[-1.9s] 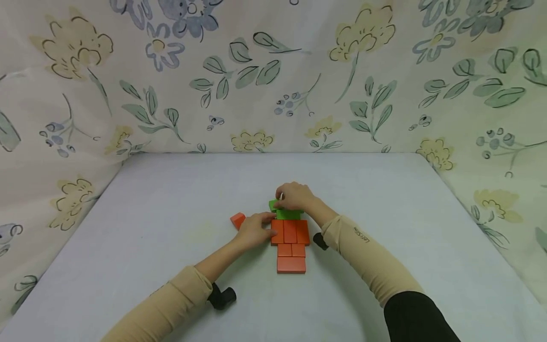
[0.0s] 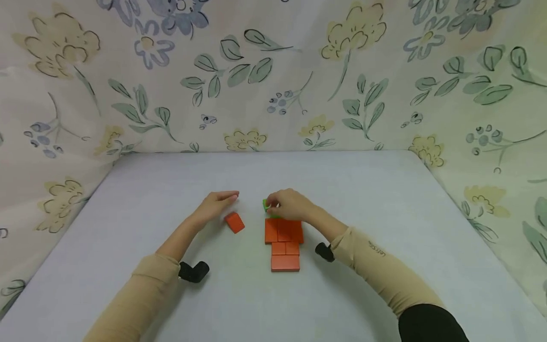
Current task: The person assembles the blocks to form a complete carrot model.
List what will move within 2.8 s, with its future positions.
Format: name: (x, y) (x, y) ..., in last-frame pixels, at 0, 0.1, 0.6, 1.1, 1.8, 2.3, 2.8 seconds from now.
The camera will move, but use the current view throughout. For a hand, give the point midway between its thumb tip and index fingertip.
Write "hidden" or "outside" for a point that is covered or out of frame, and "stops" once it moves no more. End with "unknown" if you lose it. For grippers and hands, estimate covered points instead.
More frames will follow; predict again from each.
orange triangular block: (234, 222) (234, 222) (229, 226) (268, 265) (274, 279) (279, 284) (281, 274)
left hand: (237, 197) (237, 192) (235, 196) (264, 226) (270, 233) stops
right hand: (266, 211) (252, 220) (231, 230) (275, 267) (282, 287) (282, 289) (283, 277)

